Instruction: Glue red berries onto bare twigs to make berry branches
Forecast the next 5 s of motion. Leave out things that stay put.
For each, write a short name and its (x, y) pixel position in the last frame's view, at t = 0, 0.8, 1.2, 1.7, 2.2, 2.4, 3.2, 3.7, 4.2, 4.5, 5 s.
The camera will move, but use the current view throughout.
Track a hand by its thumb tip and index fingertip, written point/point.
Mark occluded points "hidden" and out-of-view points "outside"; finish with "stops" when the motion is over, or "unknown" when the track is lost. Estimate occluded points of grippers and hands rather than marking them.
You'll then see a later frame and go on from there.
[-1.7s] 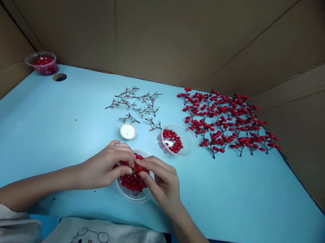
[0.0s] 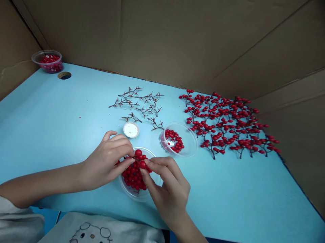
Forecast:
twig with red berries: (132, 159) (132, 160) (131, 161) (131, 160) (132, 159) (134, 163) (133, 172) (130, 159) (130, 156) (132, 159) (131, 163)
left hand: (132, 156)/(130, 160) (131, 157)/(130, 163) (130, 157)/(130, 164) (130, 158)/(128, 166) (130, 157)/(132, 163) (133, 160)/(135, 165) (139, 165)/(135, 169) (133, 152)/(127, 154) (134, 151)/(133, 152) (135, 156)/(131, 158) (137, 159)/(128, 163)
right hand: (145, 166)/(144, 163) (142, 166)/(141, 163) (140, 165)/(138, 164) (139, 166)/(138, 165) (149, 168)/(148, 156) (147, 164)/(143, 164) (147, 154)/(139, 154) (144, 156)/(142, 156) (146, 165)/(144, 162) (143, 165)/(146, 164) (141, 166)/(144, 170)

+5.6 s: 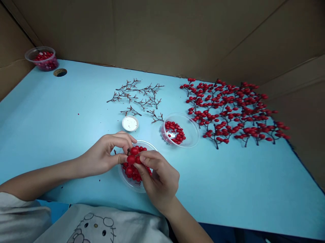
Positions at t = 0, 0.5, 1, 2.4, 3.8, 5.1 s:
twig with red berries: (128, 159) (129, 161) (130, 155) (134, 153) (128, 140) (129, 151)
left hand: (134, 157)/(129, 161) (134, 160)/(129, 165) (132, 152)/(125, 157) (136, 160)/(141, 158) (129, 144)/(131, 148) (132, 152)/(132, 157)
right hand: (137, 161)/(140, 166) (136, 162)/(137, 169) (144, 170)/(150, 159) (133, 167)/(131, 173) (143, 150)/(142, 153) (143, 164)/(140, 161)

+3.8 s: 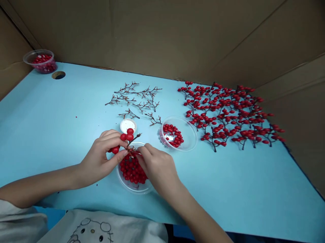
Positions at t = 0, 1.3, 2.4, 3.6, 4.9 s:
twig with red berries: (125, 144) (126, 155) (124, 142) stops
red berry: hidden (137, 164) (130, 152) stops
left hand: (127, 149)/(128, 152) (129, 157)/(129, 162) (128, 149)/(128, 150) stops
right hand: (141, 153)/(139, 156) (139, 169)/(137, 166) (132, 152)/(130, 151) (137, 158)/(132, 161) (134, 158)/(130, 161)

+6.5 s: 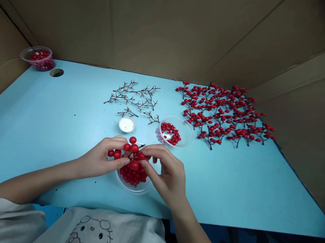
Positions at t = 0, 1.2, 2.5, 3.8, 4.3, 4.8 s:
twig with red berries: (127, 152) (127, 161) (123, 141) (126, 143) (127, 146) (127, 150)
red berry: (135, 165) (133, 174) (130, 152) (132, 151) hidden hidden
red berry: (142, 157) (135, 165) (132, 145) (133, 144) hidden hidden
left hand: (130, 158)/(129, 162) (133, 167)/(130, 172) (126, 145)/(128, 150) (126, 145)/(125, 150) (126, 147)/(121, 152) (126, 150)/(120, 156)
right hand: (143, 160)/(142, 154) (135, 167)/(135, 168) (133, 170)/(132, 174) (149, 163)/(145, 155) (144, 168)/(144, 171) (144, 164)/(143, 161)

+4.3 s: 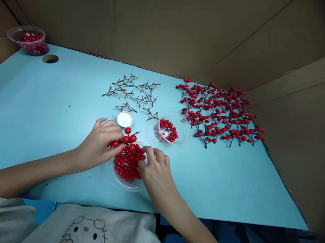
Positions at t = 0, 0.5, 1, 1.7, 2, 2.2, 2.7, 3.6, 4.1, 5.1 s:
twig with red berries: (125, 141) (125, 145) (126, 148) (125, 150) (125, 151) (125, 151) (125, 151) (132, 153) (132, 151) (125, 132)
red berry: hidden (142, 156) (133, 153) (132, 155) (132, 155) (131, 155) (131, 156) hidden hidden hidden
left hand: (124, 141)/(119, 147) (124, 144)/(118, 151) (125, 147)/(120, 154) (125, 148)/(119, 158) (126, 150)/(119, 159) (125, 151)/(119, 160) (125, 151)/(118, 159) (133, 159)/(133, 164) (133, 157)/(133, 160) (131, 142)/(130, 139)
right hand: (141, 164)/(141, 166) (144, 160)/(142, 157) (136, 157)/(133, 156) (136, 156)/(132, 155) (135, 157)/(131, 156) (134, 158)/(130, 156) (134, 158)/(129, 157) (151, 148)/(146, 145) (151, 146)/(149, 148) (135, 156)/(131, 158)

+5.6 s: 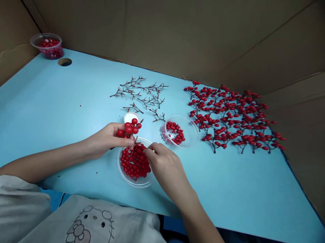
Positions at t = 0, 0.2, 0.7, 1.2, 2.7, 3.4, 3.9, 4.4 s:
twig with red berries: (129, 132) (129, 131) (129, 133) (130, 137) (127, 132) (125, 130) (127, 131) (130, 148)
red berry: hidden hidden (145, 155) (143, 155) (139, 146) (137, 143) (138, 144) (138, 164)
left hand: (136, 143)/(132, 142) (135, 143)/(131, 140) (136, 145)/(129, 142) (137, 149)/(131, 146) (135, 144)/(129, 140) (133, 142)/(129, 138) (134, 143)/(129, 140) (134, 162)/(130, 154)
right hand: (150, 154)/(146, 156) (148, 154)/(146, 155) (146, 157)/(143, 155) (144, 158)/(141, 154) (143, 152)/(139, 149) (133, 157)/(131, 159) (134, 162)/(133, 165) (152, 156)/(149, 153)

